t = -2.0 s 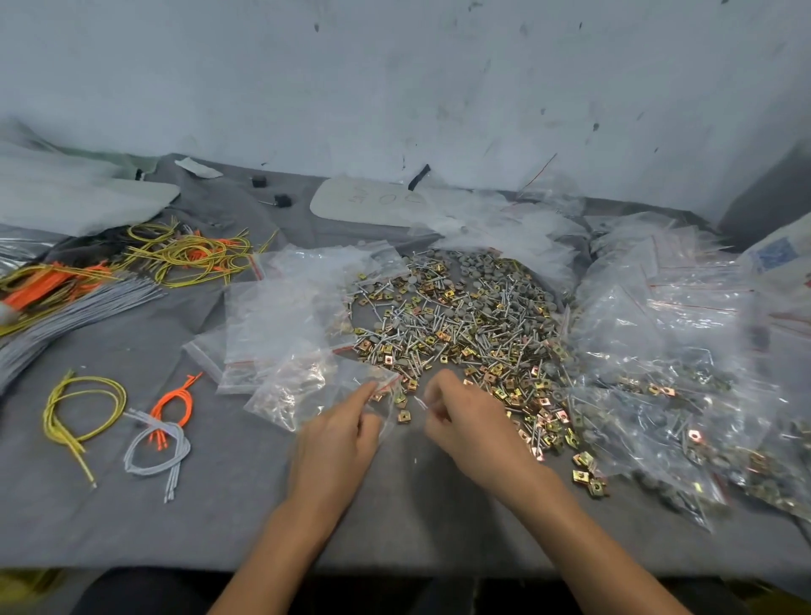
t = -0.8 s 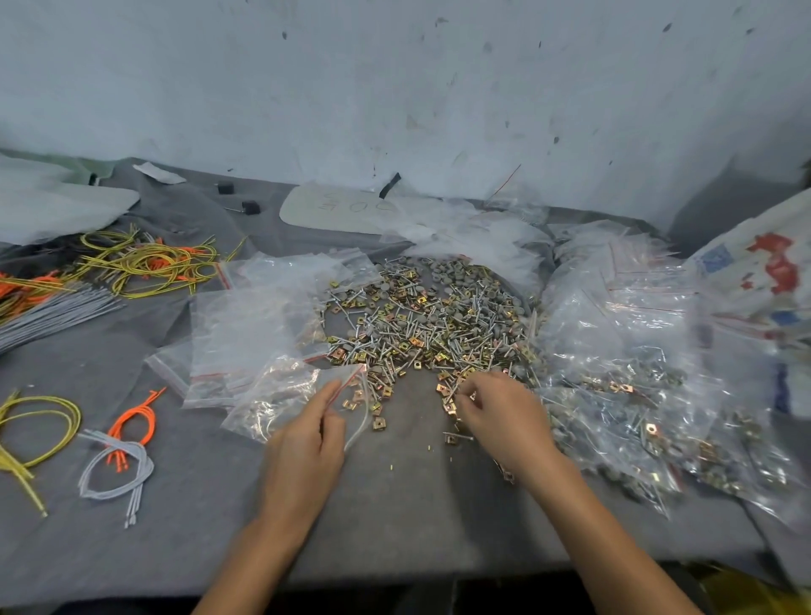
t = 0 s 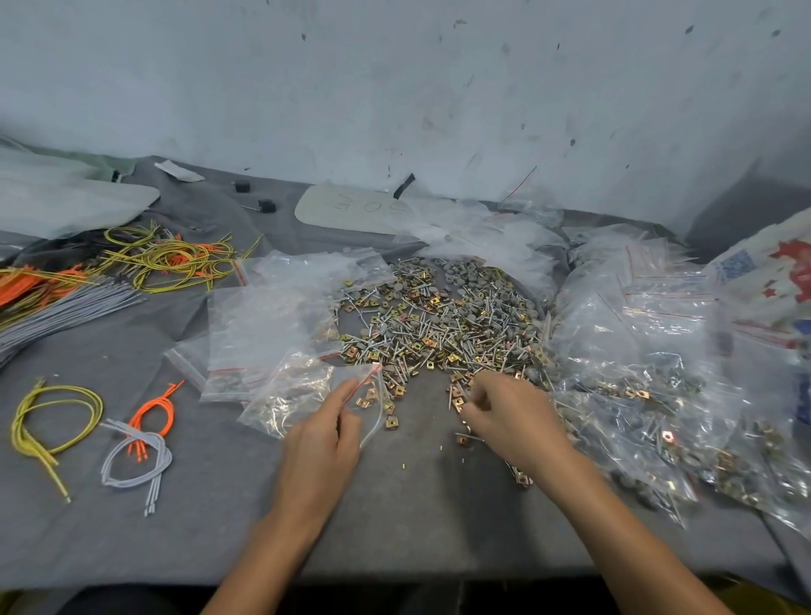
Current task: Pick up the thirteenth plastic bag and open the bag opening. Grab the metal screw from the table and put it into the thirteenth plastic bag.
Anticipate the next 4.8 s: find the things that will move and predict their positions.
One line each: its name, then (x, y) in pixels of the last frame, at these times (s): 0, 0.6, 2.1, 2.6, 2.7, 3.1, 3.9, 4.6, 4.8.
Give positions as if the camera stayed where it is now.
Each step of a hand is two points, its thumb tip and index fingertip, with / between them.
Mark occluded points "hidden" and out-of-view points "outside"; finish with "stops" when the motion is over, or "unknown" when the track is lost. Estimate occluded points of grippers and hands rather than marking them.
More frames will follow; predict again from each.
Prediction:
small metal screw: hidden hidden hidden hidden hidden (460, 415) (388, 424) hidden hidden
right hand: (470, 403)/(477, 407) (385, 393)/(389, 400) (443, 391)/(464, 408) (384, 413)/(399, 423) (378, 409)/(394, 419) (464, 406)/(468, 414) (394, 420)/(401, 429) (412, 405)/(409, 409) (478, 394)/(477, 399)

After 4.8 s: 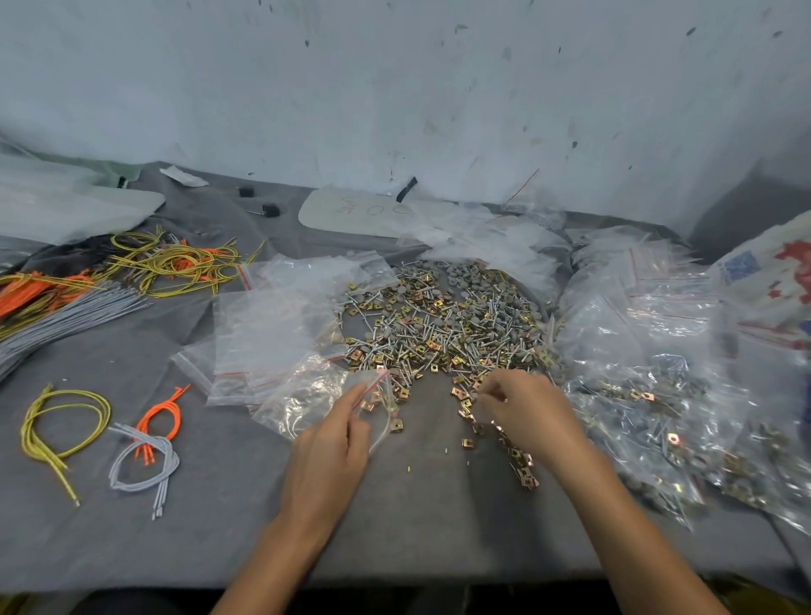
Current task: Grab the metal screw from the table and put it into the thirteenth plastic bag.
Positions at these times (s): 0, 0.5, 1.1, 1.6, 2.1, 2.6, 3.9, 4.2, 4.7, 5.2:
small metal screw: hidden hidden hidden hidden hidden hidden (466, 444) (448, 428) hidden hidden
right hand: (482, 397)/(481, 402) (471, 419)/(475, 421) (484, 394)/(468, 400) (470, 425)/(468, 423) (468, 412)/(452, 405) (384, 418)/(388, 413) (473, 446)/(470, 440) (452, 434)/(452, 429) (370, 430)/(376, 419) (455, 418)/(468, 420)

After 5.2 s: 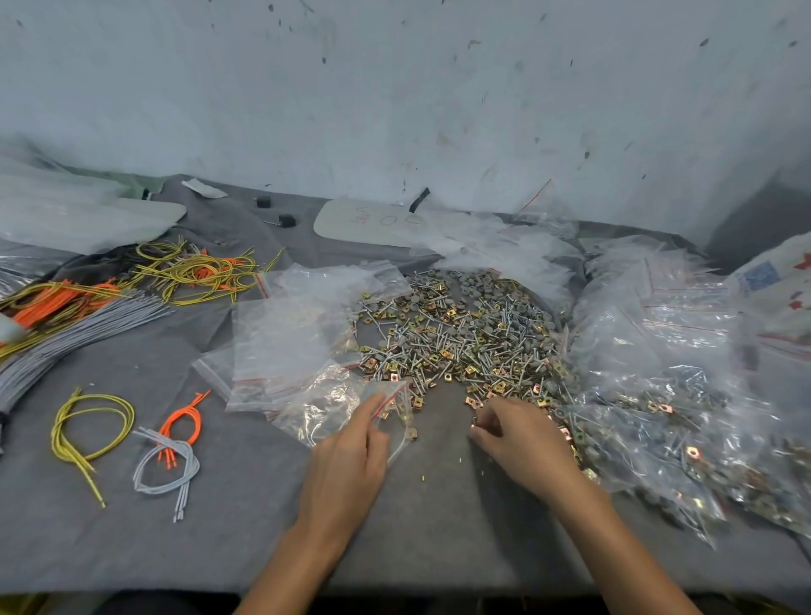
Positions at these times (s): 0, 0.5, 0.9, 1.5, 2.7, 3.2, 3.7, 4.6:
right hand: (469, 428)/(482, 430) (405, 426)/(412, 439) (413, 400)/(424, 416) (447, 369)/(449, 371) (468, 400)/(472, 399) (475, 376)/(477, 395) (429, 419)/(428, 412) (431, 412)/(430, 421)

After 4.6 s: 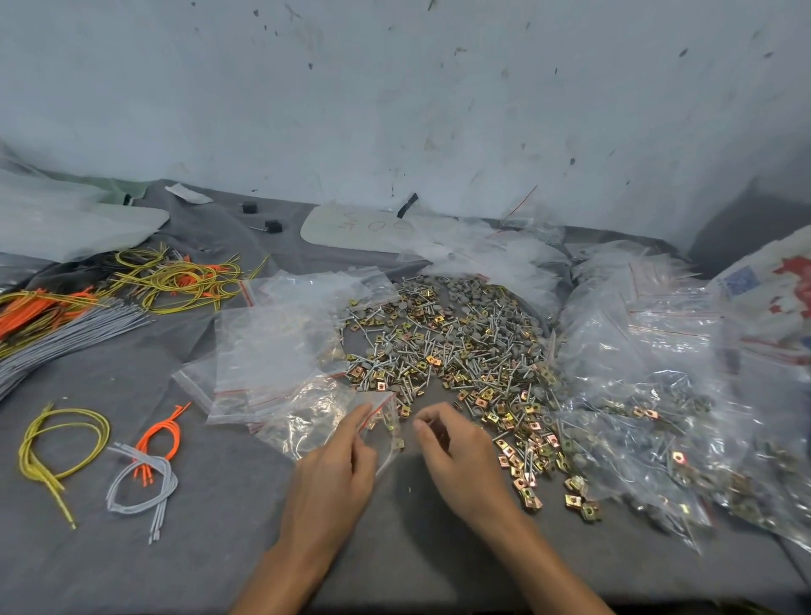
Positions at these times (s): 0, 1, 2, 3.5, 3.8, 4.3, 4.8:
right hand: (417, 422)/(416, 431) (479, 333)/(464, 335) (457, 321)/(457, 314) (399, 414)/(388, 406) (477, 345)/(468, 343) (476, 330)/(465, 328) (471, 323)/(476, 334)

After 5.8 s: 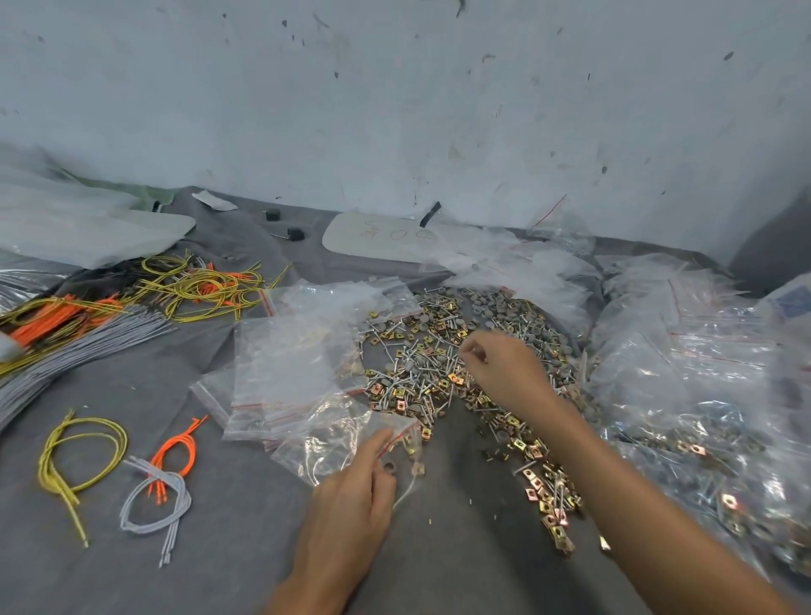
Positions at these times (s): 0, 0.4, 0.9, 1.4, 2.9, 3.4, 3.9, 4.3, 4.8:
right hand: (465, 353)/(460, 355) (460, 349)/(453, 352) (447, 399)/(450, 400) (394, 468)/(394, 458) (418, 489)/(418, 489) (440, 411)/(434, 412) (440, 360)/(435, 357) (453, 353)/(450, 358) (449, 352)/(447, 360)

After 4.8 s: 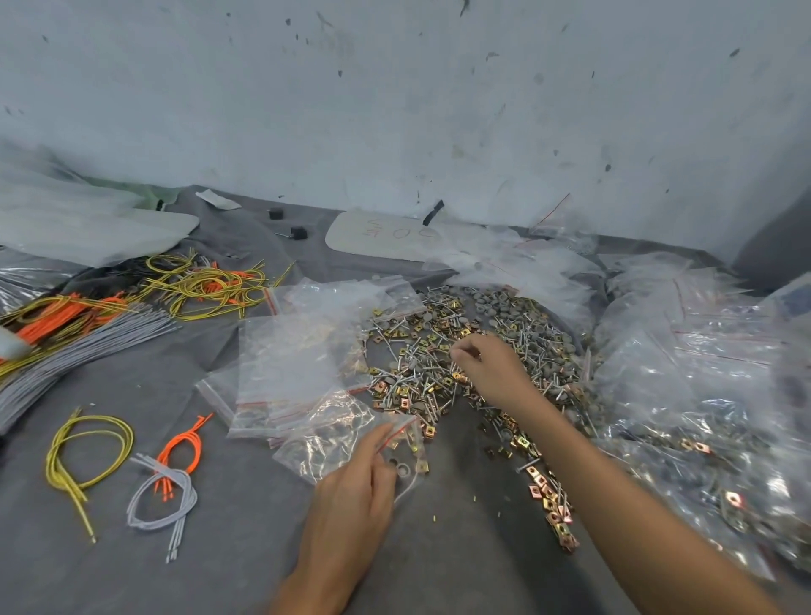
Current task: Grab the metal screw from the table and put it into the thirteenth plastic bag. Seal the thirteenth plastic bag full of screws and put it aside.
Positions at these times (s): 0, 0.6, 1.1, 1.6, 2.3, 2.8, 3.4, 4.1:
clear zip plastic bag: (347, 445) (340, 444) (370, 453) (416, 467) (466, 499) (468, 533) (453, 523) (446, 520)
left hand: (384, 462)/(397, 418) (382, 460)/(390, 417) (410, 534)/(377, 459) (382, 447)/(382, 414) (448, 421)/(458, 410) (467, 443)/(473, 425) (427, 437)/(432, 431) (391, 438)/(401, 433)
right hand: (452, 350)/(450, 358) (402, 465)/(397, 457) (429, 433)/(404, 418) (464, 405)/(442, 393) (453, 437)/(452, 405) (481, 451)/(483, 452) (507, 460)/(513, 465) (531, 467)/(544, 476)

